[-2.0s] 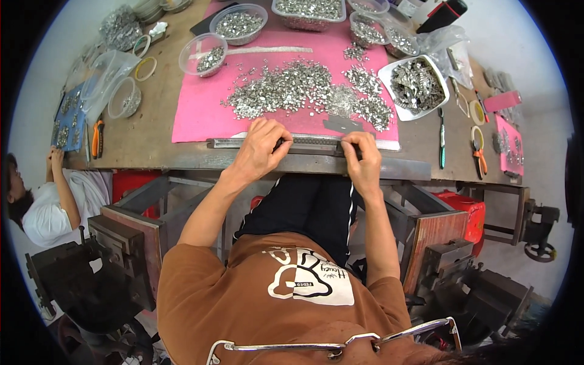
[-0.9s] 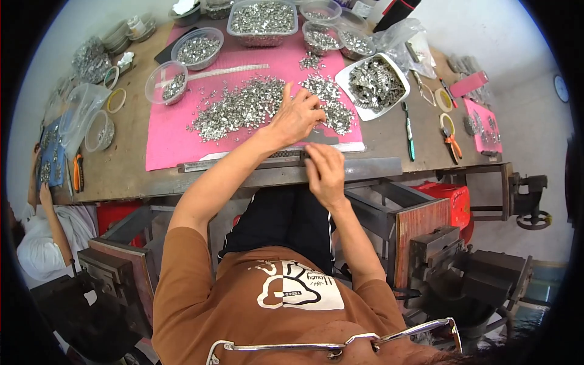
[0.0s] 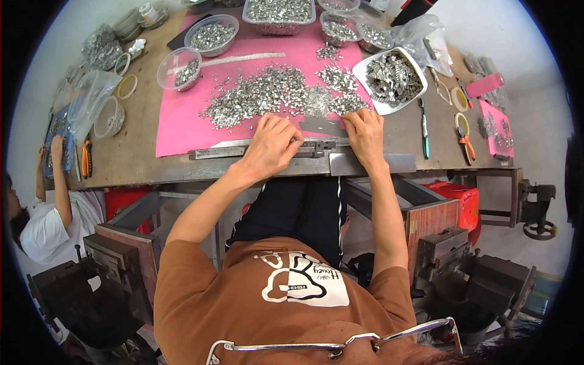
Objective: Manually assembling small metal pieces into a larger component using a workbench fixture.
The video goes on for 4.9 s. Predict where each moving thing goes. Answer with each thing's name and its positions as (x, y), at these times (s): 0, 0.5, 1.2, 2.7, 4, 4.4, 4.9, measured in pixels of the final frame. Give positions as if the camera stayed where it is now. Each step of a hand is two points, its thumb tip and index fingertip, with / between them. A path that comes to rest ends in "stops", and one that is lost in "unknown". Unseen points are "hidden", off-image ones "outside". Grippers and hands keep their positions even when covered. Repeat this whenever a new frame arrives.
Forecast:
left hand: (297, 142)/(295, 138) (296, 148)/(295, 141) (287, 145)/(291, 138) (297, 144)/(299, 132) (302, 146)/(301, 140) (301, 145)/(298, 141) (300, 162)/(305, 162)
right hand: (345, 120)/(346, 117) (350, 123)/(350, 120) (309, 147)/(311, 143) (346, 89)/(347, 87) (312, 145)/(313, 143) (311, 147)/(312, 142) (308, 164)/(310, 160)

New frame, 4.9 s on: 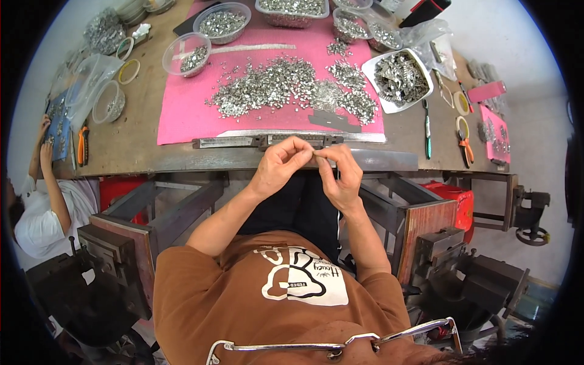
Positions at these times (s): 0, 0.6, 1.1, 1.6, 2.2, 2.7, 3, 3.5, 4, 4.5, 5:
left hand: (309, 154)/(313, 155) (299, 158)/(307, 160) (293, 157)/(299, 155) (278, 153)/(271, 135) (239, 123)/(235, 120) (239, 120)/(236, 118) (263, 130)/(261, 127) (279, 140)/(278, 136) (274, 109)/(272, 105) (274, 110)/(273, 107) (274, 111)/(273, 110)
right hand: (317, 157)/(320, 153) (328, 145)/(330, 142) (328, 144)/(329, 140) (326, 141)/(326, 135) (294, 120)/(292, 116) (286, 115)/(285, 114) (281, 114)/(283, 112) (292, 141)/(292, 137) (284, 108)/(285, 106) (287, 111)/(287, 109) (291, 117)/(292, 114)

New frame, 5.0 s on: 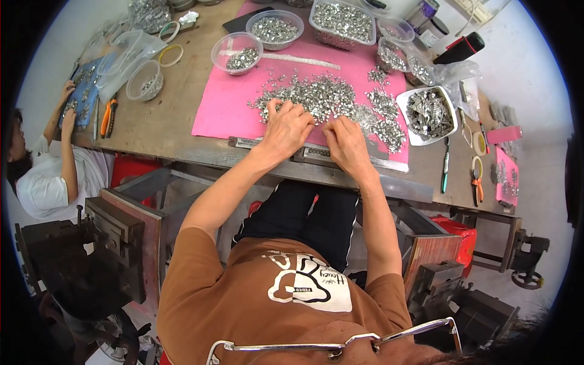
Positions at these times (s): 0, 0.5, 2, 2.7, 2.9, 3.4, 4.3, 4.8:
left hand: (310, 126)/(309, 124) (307, 127)/(308, 125) (316, 160)/(318, 155) (323, 152)/(322, 149) (324, 153)/(323, 150) (318, 158)/(322, 152) (298, 134)/(299, 130) (303, 132)/(304, 129)
right hand: (326, 134)/(327, 132) (326, 153)/(327, 149) (327, 135)/(329, 133) (336, 145)/(340, 144) (334, 155)/(338, 153) (332, 143)/(332, 137) (328, 133)/(325, 128) (318, 130)/(319, 126)

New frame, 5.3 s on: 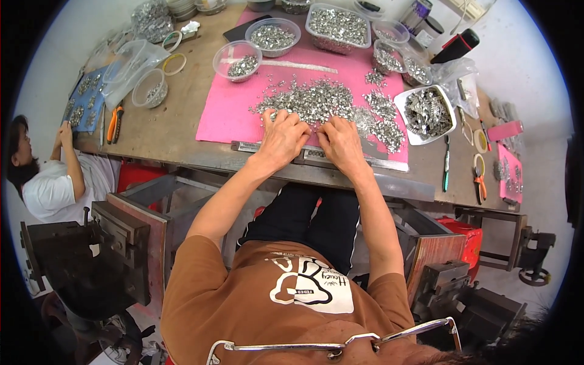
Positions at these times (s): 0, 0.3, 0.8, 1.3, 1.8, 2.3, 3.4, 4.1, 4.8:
left hand: (306, 137)/(305, 135) (306, 137)/(305, 136) (330, 159)/(328, 155) (309, 151)/(313, 136) (301, 164)/(299, 153) (300, 165)/(298, 157) (325, 142)/(325, 115) (312, 136)/(312, 132) (322, 137)/(322, 133)
right hand: (321, 134)/(323, 132) (322, 132)/(325, 131) (341, 160)/(345, 157) (355, 150)/(354, 143) (348, 173)/(359, 160) (347, 174)/(359, 164) (333, 145)/(328, 127) (338, 141)/(336, 137) (331, 140)/(334, 138)

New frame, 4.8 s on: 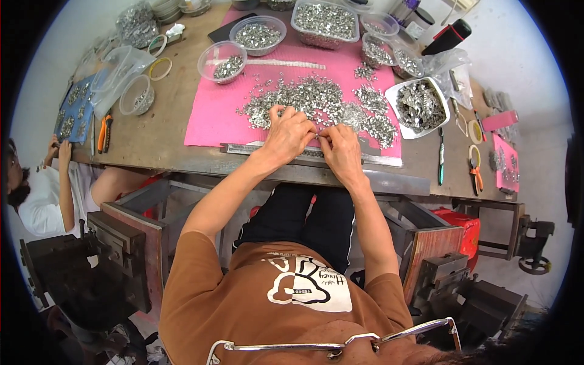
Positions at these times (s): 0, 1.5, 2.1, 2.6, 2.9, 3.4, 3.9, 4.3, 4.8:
left hand: (312, 135)/(312, 131) (305, 147)/(303, 142) (304, 130)/(302, 127) (302, 131)/(300, 128) (302, 132)/(301, 130) (312, 154)/(310, 150) (303, 129)/(303, 126) stops
right hand: (322, 138)/(324, 135) (322, 139)/(323, 135) (312, 154)/(313, 150) (318, 142)/(320, 140) (315, 152)/(316, 150) (326, 135)/(328, 131) (328, 136)/(330, 133) (323, 152)/(324, 149) (331, 132)/(331, 129)

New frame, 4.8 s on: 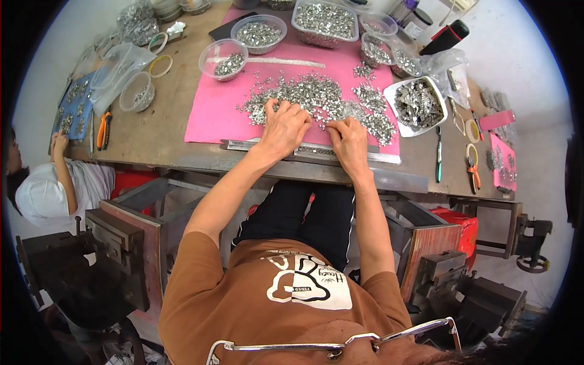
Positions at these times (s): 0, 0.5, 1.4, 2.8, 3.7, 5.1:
left hand: (306, 126)/(307, 123) (317, 154)/(317, 148) (313, 152)/(313, 146) (318, 150)/(316, 146) (319, 146)/(315, 142) (322, 151)/(316, 143)
right hand: (330, 130)/(330, 127) (330, 145)/(334, 143) (324, 127)/(328, 125) (334, 151)/(336, 148) (329, 151)/(332, 146) (334, 151)/(333, 145)

